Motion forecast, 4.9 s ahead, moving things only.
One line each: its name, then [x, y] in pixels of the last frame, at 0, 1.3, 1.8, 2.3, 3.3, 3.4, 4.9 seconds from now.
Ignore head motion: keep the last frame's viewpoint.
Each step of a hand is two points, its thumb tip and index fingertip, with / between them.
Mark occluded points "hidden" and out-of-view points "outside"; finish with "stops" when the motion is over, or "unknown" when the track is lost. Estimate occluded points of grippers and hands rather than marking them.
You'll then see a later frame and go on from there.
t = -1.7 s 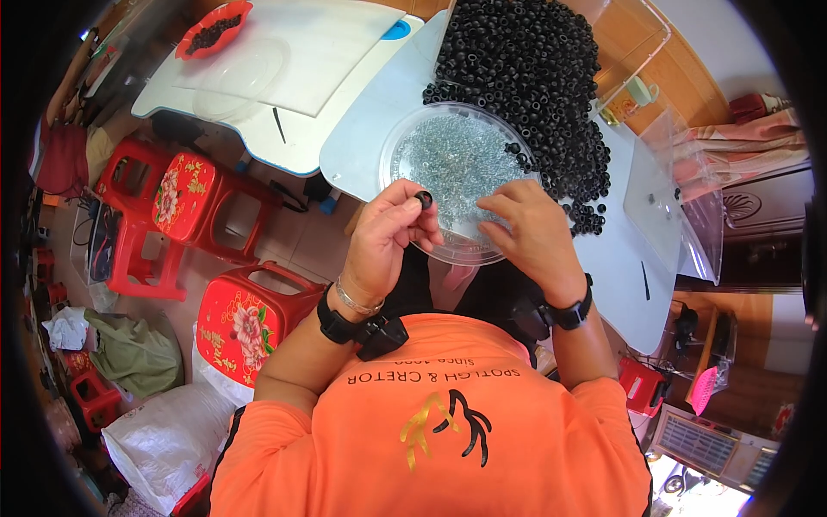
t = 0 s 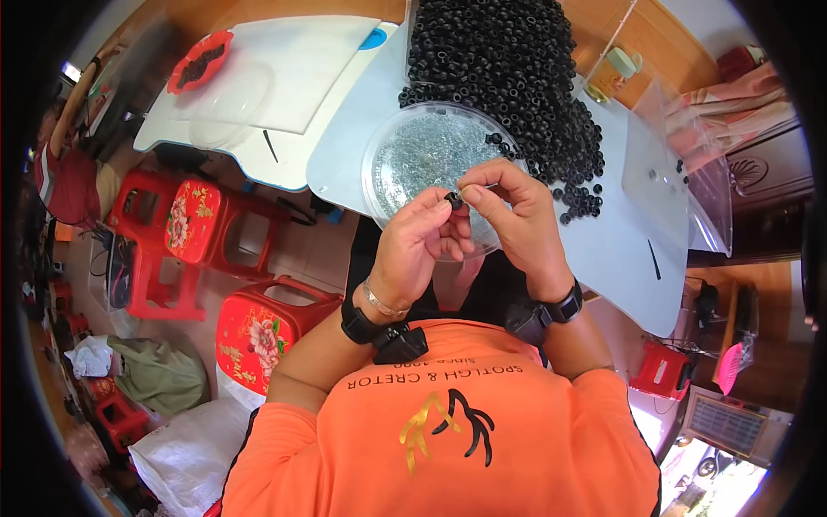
black plastic cord-lock shell: [454, 199] [447, 164] [431, 175] [457, 194] [452, 211] [451, 211] [453, 198]
tiny metal spring: [457, 190] hidden [466, 171] hidden hidden hidden hidden
left hand: [438, 201]/[459, 208] [430, 162]/[453, 172] [420, 176]/[440, 188] [447, 194]/[462, 205] [439, 208]/[461, 209] [437, 208]/[460, 208] [439, 199]/[461, 198]
right hand: [471, 191]/[469, 188] [479, 172]/[467, 164] [481, 175]/[474, 175] [476, 191]/[475, 187] [466, 223]/[453, 197] [465, 224]/[451, 197] [475, 191]/[468, 187]

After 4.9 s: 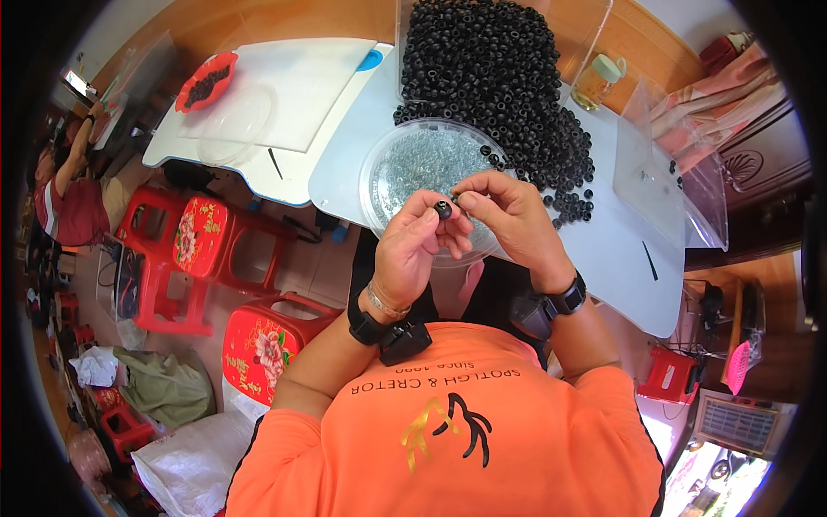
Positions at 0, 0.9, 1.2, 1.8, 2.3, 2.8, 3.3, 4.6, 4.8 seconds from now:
black plastic cord-lock shell: [442, 209] [444, 217] [445, 218] [458, 221] [462, 230] [460, 236] [470, 237] hidden hidden
small black plastic plunger: [455, 198] [450, 205] [448, 208] [460, 211] [463, 220] [459, 227] [470, 229] hidden hidden
left hand: [428, 210]/[450, 209] [432, 218]/[449, 216] [434, 218]/[450, 215] [445, 220]/[465, 223] [447, 224]/[473, 240] [447, 225]/[466, 243] [457, 223]/[470, 253] [440, 225]/[458, 232] [443, 222]/[460, 230]
right hand: [463, 202]/[458, 200] [461, 202]/[458, 197] [459, 210]/[459, 207] [463, 229]/[468, 208] [463, 237]/[472, 222] [461, 244]/[470, 234] [470, 243]/[479, 238] [507, 168]/[502, 156] [507, 169]/[505, 160]

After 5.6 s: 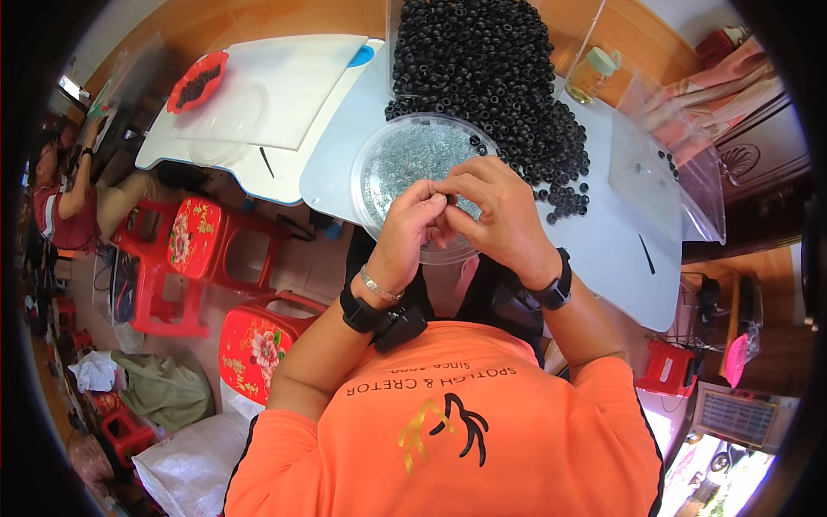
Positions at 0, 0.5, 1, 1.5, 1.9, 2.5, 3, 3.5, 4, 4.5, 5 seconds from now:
black plastic cord-lock shell: hidden [379, 184] [409, 197] [454, 211] [433, 199] [421, 208] [403, 210] [421, 219] [446, 216] [430, 221] [426, 213]
small black plastic plunger: hidden hidden hidden hidden hidden hidden hidden hidden [462, 214] [440, 204] [427, 203]
left hand: [438, 191]/[452, 196] [369, 185]/[386, 191] [403, 198]/[414, 198] [453, 219]/[458, 207] [431, 204]/[439, 206] [414, 200]/[433, 207] [391, 206]/[409, 215] [409, 215]/[425, 222] [434, 213]/[452, 223] [413, 216]/[435, 226] [413, 212]/[432, 215]
right hand: [454, 205]/[447, 187] [451, 201]/[449, 187] [456, 175]/[457, 169] [448, 183]/[450, 192] [451, 180]/[452, 190] [433, 224]/[422, 197] [520, 151]/[517, 143] [512, 153]/[512, 149] [466, 208]/[459, 208] [448, 205]/[434, 203] [438, 200]/[430, 199]

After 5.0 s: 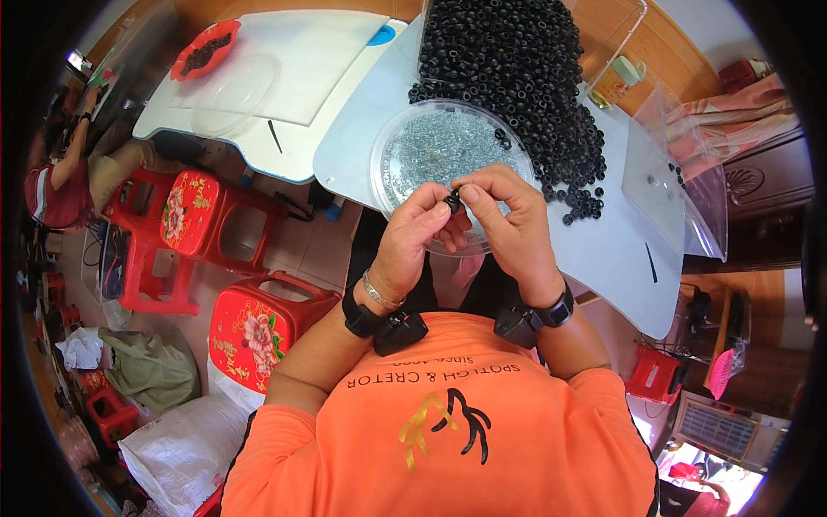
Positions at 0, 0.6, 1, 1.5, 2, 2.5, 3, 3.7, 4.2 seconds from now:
black plastic cord-lock shell: [451, 203] [465, 207] [471, 205] [472, 211] [468, 210] [465, 204] hidden hidden hidden
small black plastic plunger: [456, 193] [473, 197] [481, 197] [483, 200] [482, 197] hidden hidden hidden hidden
left hand: [439, 201]/[456, 205] [456, 205]/[469, 213] [463, 200]/[476, 213] [463, 209]/[473, 217] [459, 206]/[471, 217] [457, 202]/[469, 209] [476, 208]/[483, 219] [507, 207]/[513, 223] [508, 201]/[520, 211]
right hand: [468, 192]/[459, 189] [483, 199]/[478, 193] [491, 198]/[487, 193] [494, 199]/[493, 195] [491, 199]/[487, 193] [482, 200]/[477, 193] [487, 232]/[495, 201] [509, 224]/[513, 199] [508, 217]/[516, 186]

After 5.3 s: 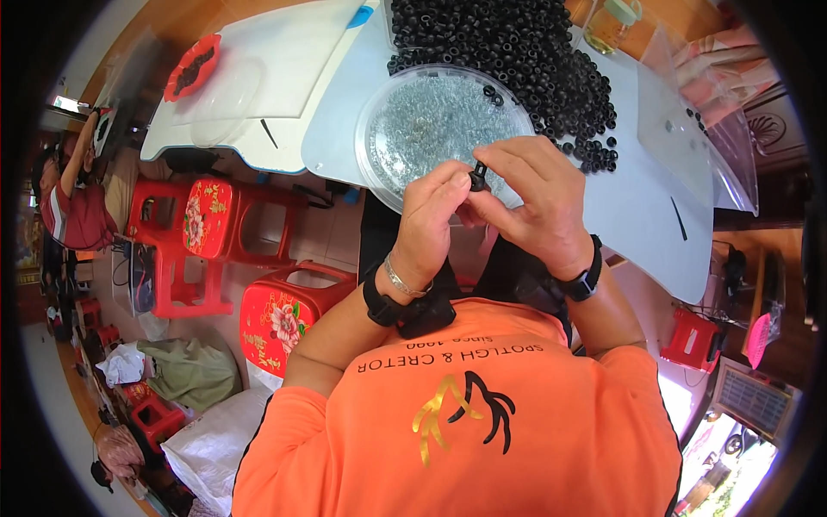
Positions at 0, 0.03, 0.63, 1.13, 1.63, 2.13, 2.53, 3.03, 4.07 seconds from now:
black plastic cord-lock shell: [477, 182] [477, 181] [473, 182] [469, 184] [466, 184] [463, 184] [460, 182] [460, 188] [470, 198]
small black plastic plunger: [479, 169] [480, 169] [475, 169] [470, 172] [464, 172] [462, 170] [457, 170] [463, 176] [474, 187]
left hand: [460, 176]/[483, 182] [459, 175]/[481, 181] [457, 174]/[479, 188] [453, 177]/[475, 188] [451, 175]/[472, 190] [449, 176]/[469, 193] [443, 174]/[466, 191] [448, 173]/[475, 188] [447, 187]/[469, 215]
right hand: [480, 186]/[489, 151] [479, 186]/[488, 152] [474, 193]/[483, 155] [473, 195]/[478, 157] [467, 197]/[472, 160] [472, 172]/[462, 164] [465, 186]/[461, 156] [464, 198]/[462, 163] [470, 210]/[484, 196]

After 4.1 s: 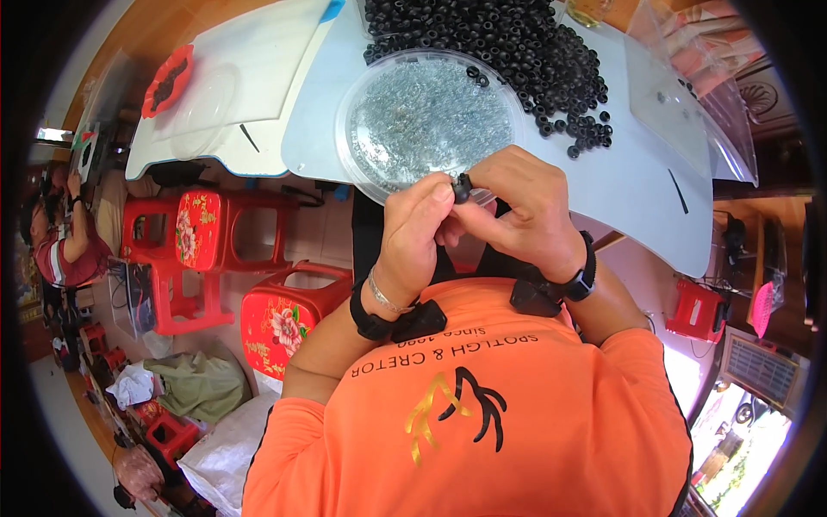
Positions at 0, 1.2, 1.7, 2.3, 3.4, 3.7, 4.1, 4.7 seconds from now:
black plastic cord-lock shell: [460, 193] [356, 142] [367, 155] [449, 164] [397, 162] [355, 162] [378, 167] [413, 161]
small black plastic plunger: [464, 181] [479, 148] hidden hidden hidden [479, 143] [479, 143] hidden
left hand: [435, 184]/[461, 210] [337, 143]/[369, 148] [348, 154]/[378, 158] [431, 154]/[457, 170] [380, 161]/[407, 163] [340, 165]/[365, 163] [361, 167]/[385, 168] [401, 160]/[422, 168]
right hand: [462, 205]/[475, 189] [489, 149]/[490, 141] [454, 157]/[452, 154] [459, 139]/[447, 141] [475, 141]/[469, 122] [484, 148]/[486, 140] [481, 133]/[485, 128] [480, 132]/[484, 128]

